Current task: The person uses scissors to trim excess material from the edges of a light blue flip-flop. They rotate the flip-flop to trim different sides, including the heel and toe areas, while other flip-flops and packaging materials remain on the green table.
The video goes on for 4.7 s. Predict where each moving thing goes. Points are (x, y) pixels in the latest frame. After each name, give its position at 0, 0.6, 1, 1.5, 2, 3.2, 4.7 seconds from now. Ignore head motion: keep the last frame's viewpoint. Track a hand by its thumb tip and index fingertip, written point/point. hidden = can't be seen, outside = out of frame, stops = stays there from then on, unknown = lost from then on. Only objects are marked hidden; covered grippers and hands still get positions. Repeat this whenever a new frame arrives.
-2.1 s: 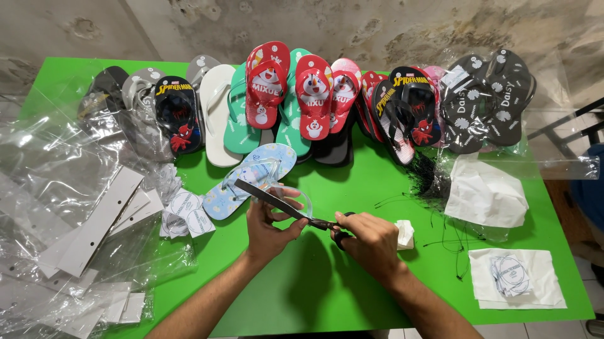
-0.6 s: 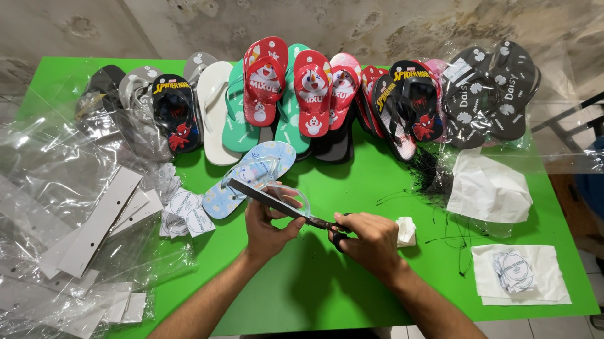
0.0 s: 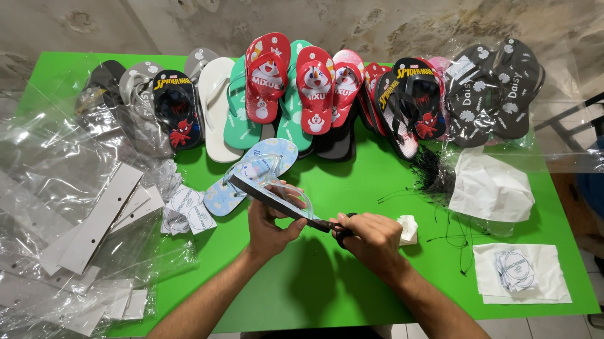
right hand: (337, 223)/(339, 223) (335, 227)/(338, 222) (332, 230)/(338, 227) (325, 233)/(339, 223) (330, 230)/(336, 224) (340, 224)/(338, 223) (335, 224)/(338, 222)

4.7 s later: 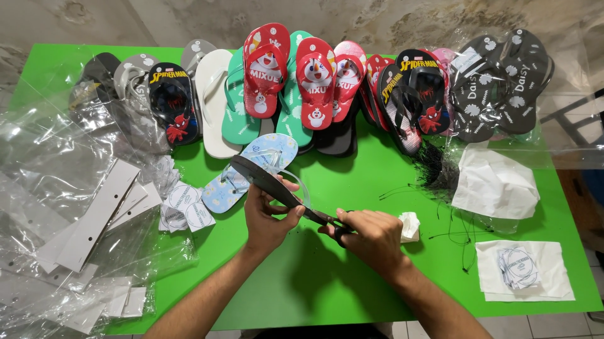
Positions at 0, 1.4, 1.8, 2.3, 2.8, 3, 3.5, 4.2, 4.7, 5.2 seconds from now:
right hand: (335, 221)/(338, 219) (332, 223)/(334, 216) (322, 232)/(342, 218) (322, 228)/(338, 218) (321, 232)/(341, 219) (320, 232)/(339, 220) (328, 224)/(340, 218) (320, 229)/(336, 218) (321, 228)/(339, 218) (326, 224)/(339, 219)

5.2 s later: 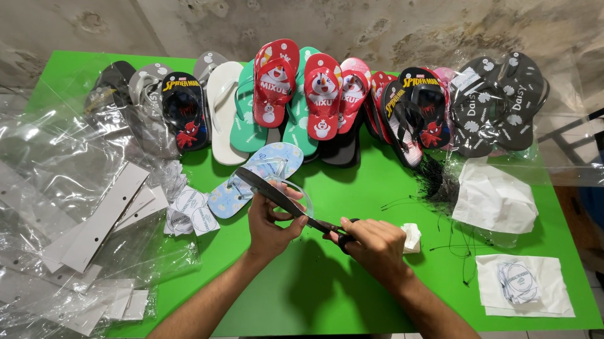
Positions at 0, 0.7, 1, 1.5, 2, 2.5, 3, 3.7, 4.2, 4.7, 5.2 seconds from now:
light blue flip-flop with black sole: (280, 199) (300, 217) (294, 215) (287, 212) (275, 207) (271, 205) stops
black-handled scissors: (339, 232) (351, 246) (339, 255) (333, 257) (343, 233) stops
left hand: (305, 214)/(284, 189) (323, 234)/(313, 213) (321, 233)/(304, 204) (317, 228)/(308, 212) (302, 222)/(281, 190) (302, 220)/(277, 190) (302, 220)/(276, 189) (300, 219)/(277, 189) (301, 219)/(277, 189) (298, 216)/(275, 188) (302, 217)/(279, 191)
right hand: (330, 233)/(344, 228) (328, 244)/(350, 235) (327, 246)/(336, 243) (326, 248)/(328, 244) (337, 231)/(343, 222) (337, 229)/(337, 219) (340, 228)/(338, 217) (339, 229)/(342, 221) (344, 232)/(339, 224) (331, 230)/(338, 227) (341, 232)/(339, 225)

